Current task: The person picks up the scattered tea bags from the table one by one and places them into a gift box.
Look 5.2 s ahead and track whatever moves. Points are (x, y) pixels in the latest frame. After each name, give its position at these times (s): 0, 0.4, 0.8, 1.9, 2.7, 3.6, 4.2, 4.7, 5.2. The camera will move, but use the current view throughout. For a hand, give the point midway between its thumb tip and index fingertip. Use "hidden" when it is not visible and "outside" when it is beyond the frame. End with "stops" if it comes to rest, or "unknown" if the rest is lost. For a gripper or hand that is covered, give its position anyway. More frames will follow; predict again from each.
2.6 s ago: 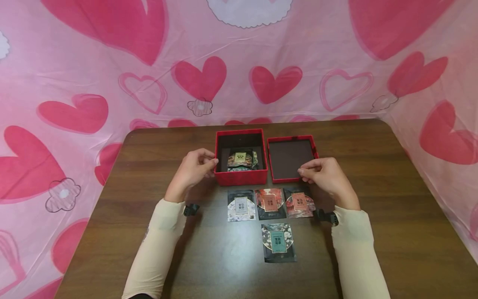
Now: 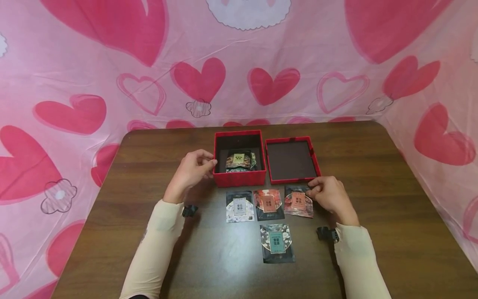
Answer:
red tea bag with black top: (298, 201) (299, 201) (301, 194) (292, 164) (277, 152) (242, 143) (244, 161) stops
right hand: (310, 193) (312, 189) (314, 182) (304, 150) (285, 138) (251, 128) (252, 129) (260, 132) (265, 143)

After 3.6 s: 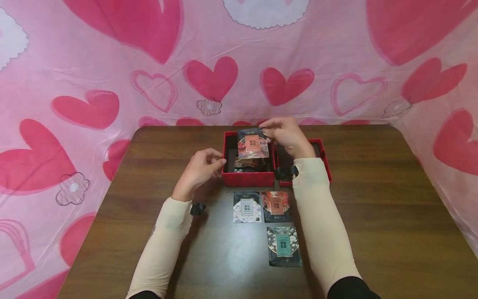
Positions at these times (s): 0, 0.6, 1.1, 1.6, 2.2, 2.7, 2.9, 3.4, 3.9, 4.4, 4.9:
red tea bag with black top: (252, 144) (254, 163) stops
right hand: (262, 129) (263, 130) (271, 133) (276, 145) (282, 164) (286, 182) (285, 189) (284, 196) (287, 198) (289, 196) (290, 195)

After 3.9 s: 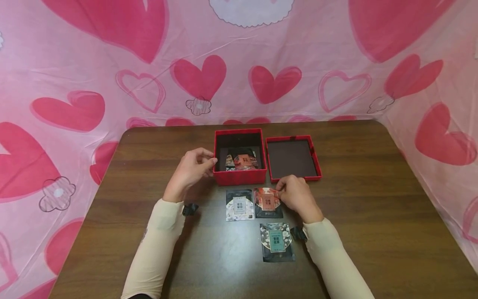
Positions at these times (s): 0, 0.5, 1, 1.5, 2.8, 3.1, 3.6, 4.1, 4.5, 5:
red tea bag with black bottom: (268, 203) (273, 204) (272, 204) (275, 200) (266, 176) (259, 166) (245, 145) (241, 140) (249, 154) (249, 154)
right hand: (278, 195) (281, 193) (281, 192) (286, 187) (275, 161) (268, 150) (256, 132) (250, 127) (252, 128) (260, 131)

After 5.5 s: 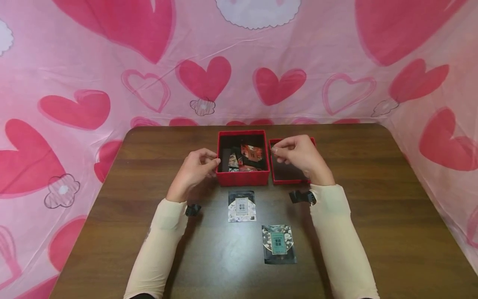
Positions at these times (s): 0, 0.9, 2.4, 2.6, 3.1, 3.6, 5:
teal and black tea bag: (279, 243) (279, 243) (279, 243) (280, 240) (279, 239) (278, 236) (277, 201)
right hand: (274, 151) (287, 194) (290, 232) (290, 232) (292, 231) (291, 224) (287, 186)

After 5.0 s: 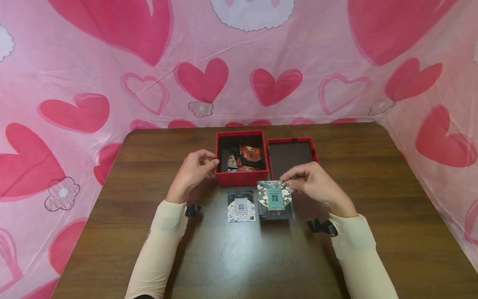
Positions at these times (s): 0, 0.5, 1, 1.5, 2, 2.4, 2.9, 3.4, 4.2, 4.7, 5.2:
teal and black tea bag: (275, 199) (261, 174) (246, 149) (244, 146) (249, 162) stops
white and black tea bag: (241, 206) (241, 206) (241, 206) (241, 206) (241, 206) (241, 206) (241, 206) (241, 206) (241, 206) (238, 209) (234, 215)
right hand: (284, 184) (270, 159) (256, 135) (254, 132) (255, 131) (254, 135) (254, 156) (251, 185) (248, 197) (250, 201) (251, 204)

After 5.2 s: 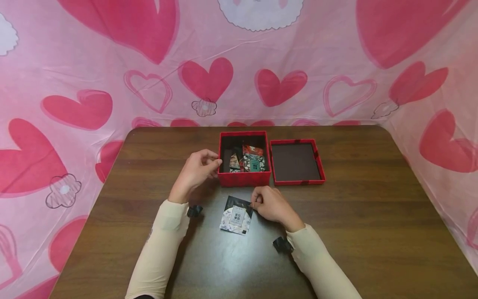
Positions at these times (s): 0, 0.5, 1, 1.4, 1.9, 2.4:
white and black tea bag: (237, 216) (238, 213) (245, 214) (250, 207) (253, 182) (247, 153)
right hand: (253, 206) (251, 202) (255, 199) (259, 191) (262, 166) (258, 141)

